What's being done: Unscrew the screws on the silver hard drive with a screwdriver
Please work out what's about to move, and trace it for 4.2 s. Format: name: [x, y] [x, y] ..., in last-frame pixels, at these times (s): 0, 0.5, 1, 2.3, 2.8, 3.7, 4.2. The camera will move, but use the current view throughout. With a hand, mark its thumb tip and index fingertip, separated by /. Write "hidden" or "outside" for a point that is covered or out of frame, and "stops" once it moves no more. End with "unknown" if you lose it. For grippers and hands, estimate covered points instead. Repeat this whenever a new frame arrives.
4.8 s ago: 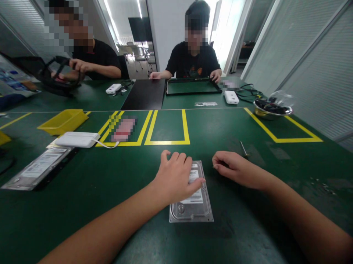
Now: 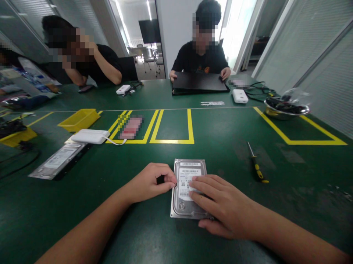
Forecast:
black and yellow screwdriver: [256, 166] [256, 166] [256, 166] [256, 166] [256, 166] [256, 166] [250, 148]
right hand: [201, 224]/[190, 198] [201, 225]/[190, 198] [202, 226]/[191, 199] [201, 225]/[190, 199] [202, 225]/[190, 198] [221, 182]/[217, 172] [246, 165]/[253, 163]

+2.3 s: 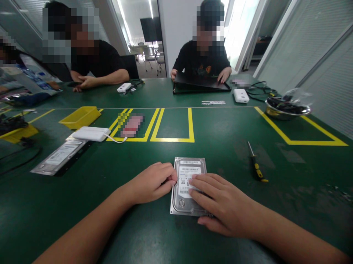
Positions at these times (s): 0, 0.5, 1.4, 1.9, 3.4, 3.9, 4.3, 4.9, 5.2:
black and yellow screwdriver: [256, 166] [256, 166] [256, 166] [250, 147] [208, 138] [201, 147] stops
right hand: [200, 222]/[190, 196] [201, 223]/[190, 196] [221, 180]/[216, 170] [246, 165]/[252, 163] [209, 135]/[201, 117] [203, 148]/[196, 134] [202, 146]/[197, 137] [202, 151]/[195, 133] [201, 153]/[195, 135]

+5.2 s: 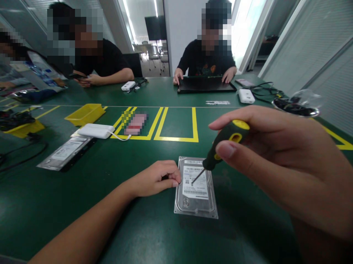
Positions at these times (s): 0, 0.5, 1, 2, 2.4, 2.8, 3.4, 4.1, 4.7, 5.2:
black and yellow screwdriver: [221, 147] [220, 146] [219, 147] [212, 149] [212, 148] [212, 148] [197, 155] [203, 151] stops
right hand: [215, 152]/[209, 133] [215, 154]/[209, 134] [214, 153]/[208, 134] [209, 159]/[204, 138] [209, 157]/[204, 138] [208, 160]/[205, 139] [197, 165]/[195, 154] [199, 162]/[198, 150] stops

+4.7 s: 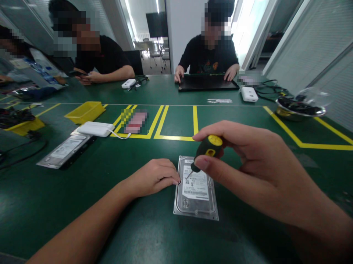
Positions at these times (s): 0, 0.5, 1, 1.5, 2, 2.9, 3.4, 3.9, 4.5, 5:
black and yellow screwdriver: [204, 153] [203, 153] [190, 157] [188, 158] [188, 156] [183, 159] [180, 161] [175, 165] stops
left hand: [178, 182]/[180, 185] [179, 182]/[178, 182] [179, 183]/[179, 180] [180, 183]/[179, 179] [179, 182]/[178, 180] [179, 182]/[178, 179] [179, 183]/[178, 180] [179, 183]/[179, 177] [179, 183]/[179, 177] [178, 184]/[177, 180]
right hand: [198, 164]/[197, 150] [198, 164]/[196, 150] [189, 161]/[183, 151] [186, 162]/[181, 153] [185, 160]/[179, 148] [182, 164]/[174, 156] [183, 165]/[173, 163] [181, 164]/[173, 161] [183, 163]/[168, 157] [185, 163]/[167, 153]

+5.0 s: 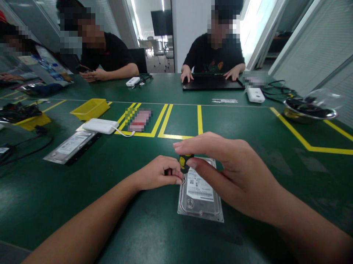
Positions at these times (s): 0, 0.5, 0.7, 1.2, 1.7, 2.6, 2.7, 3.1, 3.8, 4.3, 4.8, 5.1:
right hand: [195, 163]/[177, 152] [200, 160]/[174, 157] [188, 166]/[182, 160] [190, 162]/[176, 152] [200, 162]/[179, 163] [194, 162]/[183, 162] [194, 162]/[182, 156] [192, 163]/[184, 164] [193, 170]/[184, 166] [193, 165]/[182, 161] [192, 164]/[181, 154] [190, 167]/[177, 153]

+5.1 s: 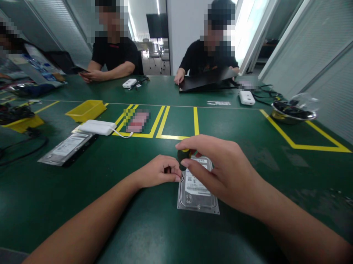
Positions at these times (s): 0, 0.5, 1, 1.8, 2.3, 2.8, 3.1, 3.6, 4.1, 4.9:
black and yellow screwdriver: [184, 158] [183, 161] [181, 161] [181, 161] [182, 159] [180, 164] [180, 163] [180, 162] [181, 162] [182, 164]
right hand: [189, 162]/[177, 150] [188, 158]/[180, 153] [185, 161]/[177, 156] [192, 156]/[176, 153] [192, 157]/[184, 160] [190, 160]/[173, 158] [192, 158]/[176, 159] [190, 157]/[174, 156] [186, 159]/[174, 156] [186, 160]/[181, 158]

